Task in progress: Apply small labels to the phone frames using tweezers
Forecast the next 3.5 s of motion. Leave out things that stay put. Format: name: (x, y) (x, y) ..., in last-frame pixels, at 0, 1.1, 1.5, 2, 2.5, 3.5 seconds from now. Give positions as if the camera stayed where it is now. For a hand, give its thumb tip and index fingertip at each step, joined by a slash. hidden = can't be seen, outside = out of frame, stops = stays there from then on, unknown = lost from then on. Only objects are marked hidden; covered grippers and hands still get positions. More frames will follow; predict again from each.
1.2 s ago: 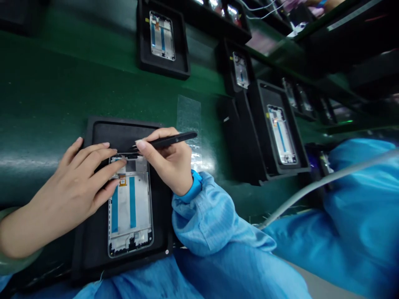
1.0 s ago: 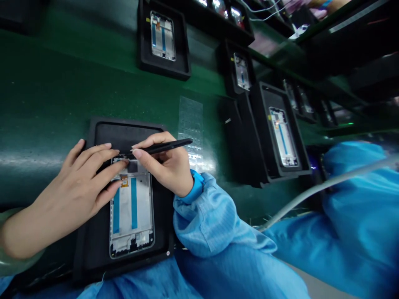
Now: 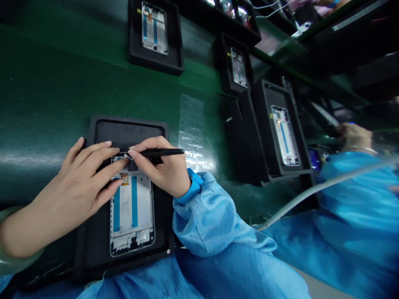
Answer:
black tweezers: (157, 152) (157, 147) (157, 149) (159, 152) (172, 145) (161, 144)
right hand: (131, 154)/(133, 154) (134, 149)/(138, 148) (131, 151)/(137, 148) (130, 155)/(136, 151) (140, 149)/(146, 142) (135, 147)/(140, 146)

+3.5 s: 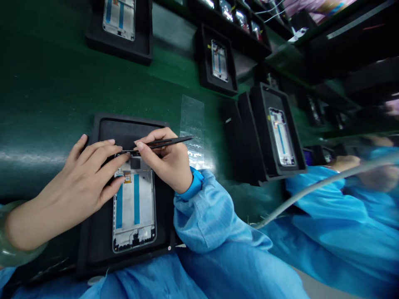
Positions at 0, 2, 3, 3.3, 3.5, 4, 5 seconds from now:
black tweezers: (163, 143) outside hidden hidden hidden hidden (239, 200)
black tray with phone frame: (133, 200) (107, 73) hidden hidden hidden hidden hidden
black tray with phone frame: (120, 17) outside hidden hidden hidden hidden hidden
black tray with phone frame: (219, 61) (219, 61) outside outside outside (114, 54) (140, 205)
left hand: (119, 177)/(128, 156) outside outside unknown
right hand: (138, 145)/(143, 144) (191, 14)/(187, 20) unknown

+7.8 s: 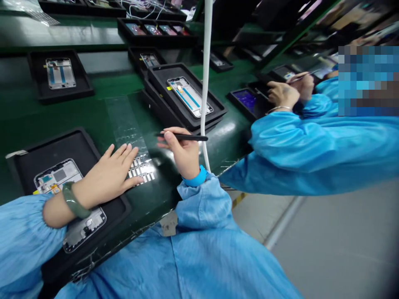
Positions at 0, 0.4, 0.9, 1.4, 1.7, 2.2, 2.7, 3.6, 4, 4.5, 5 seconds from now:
black tweezers: (184, 137) (158, 147) (157, 144) (128, 133) (63, 136) (71, 126) (57, 149) (56, 157) (60, 160) (56, 150) (52, 161)
black tray with phone frame: (69, 203) (69, 203) (69, 203) (69, 203) (69, 203) (76, 202) (64, 215) stops
small white label: hidden hidden (137, 155) (100, 152) (35, 172) (44, 143) (26, 178) (24, 181) (38, 180) hidden hidden
left hand: (142, 182)/(139, 150) (138, 184)/(143, 171) (139, 183)/(144, 171) (101, 162)/(108, 158) (37, 169)/(50, 181) (44, 170)/(31, 143) (35, 200)/(34, 184) (35, 204)/(42, 189) (41, 202)/(50, 185) (42, 202)/(50, 184) (41, 202)/(48, 183)
right hand: (163, 132)/(165, 131) (143, 149)/(151, 151) (142, 146)/(149, 147) (109, 131)/(120, 131) (27, 145)/(52, 139) (51, 124)/(64, 127) (26, 162)/(48, 161) (27, 167)/(48, 165) (37, 171)/(46, 170) (34, 160)/(43, 152) (37, 170)/(30, 166)

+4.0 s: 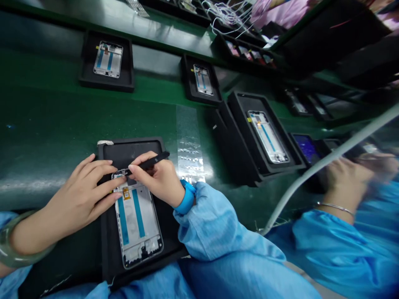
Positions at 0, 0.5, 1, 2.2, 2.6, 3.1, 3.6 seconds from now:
black tweezers: (148, 164) (149, 153) (145, 163) (143, 158) stops
right hand: (129, 167)/(132, 167) (130, 157)/(134, 148) (129, 167)/(125, 161) (124, 164)/(121, 156) (128, 161)/(126, 154) (127, 164)/(126, 158) (127, 165)/(122, 159)

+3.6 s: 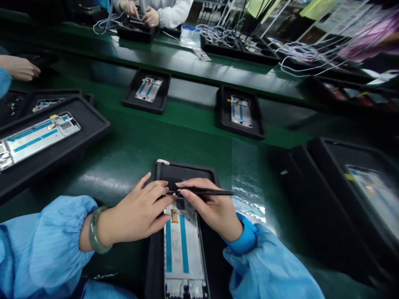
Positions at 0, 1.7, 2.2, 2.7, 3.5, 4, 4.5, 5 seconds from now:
black tweezers: (204, 192) (237, 194) (233, 185) (239, 182) (237, 181) (235, 183) (241, 184) (240, 181)
black tray with phone frame: (148, 89) (148, 89) (148, 89) (140, 87) (94, 78) (84, 109) (84, 109) hidden
black tray with phone frame: (241, 111) (241, 111) (241, 111) (241, 111) (241, 111) (241, 111) (229, 103) (47, 120)
right hand: (183, 190)/(181, 184) (221, 193)/(209, 187) (218, 180)/(211, 181) (220, 178)/(213, 176) (215, 175)/(211, 174) (216, 178)/(212, 177) (221, 178)/(215, 177) (217, 176)/(214, 173)

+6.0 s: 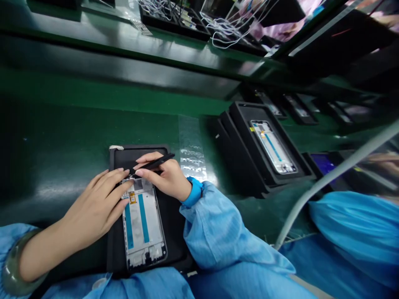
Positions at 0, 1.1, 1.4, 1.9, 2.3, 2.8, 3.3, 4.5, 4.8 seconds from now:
black tweezers: (155, 163) (155, 167) (154, 167) (152, 170) (150, 174) (152, 171) (152, 173) (151, 172) (147, 167)
right hand: (136, 172)/(135, 162) (137, 172)/(136, 169) (135, 175)/(134, 169) (134, 177)/(133, 171) (132, 181)/(131, 174) (134, 178)/(133, 172) (134, 180)/(133, 175) (133, 179)/(132, 174) (128, 176)/(128, 171)

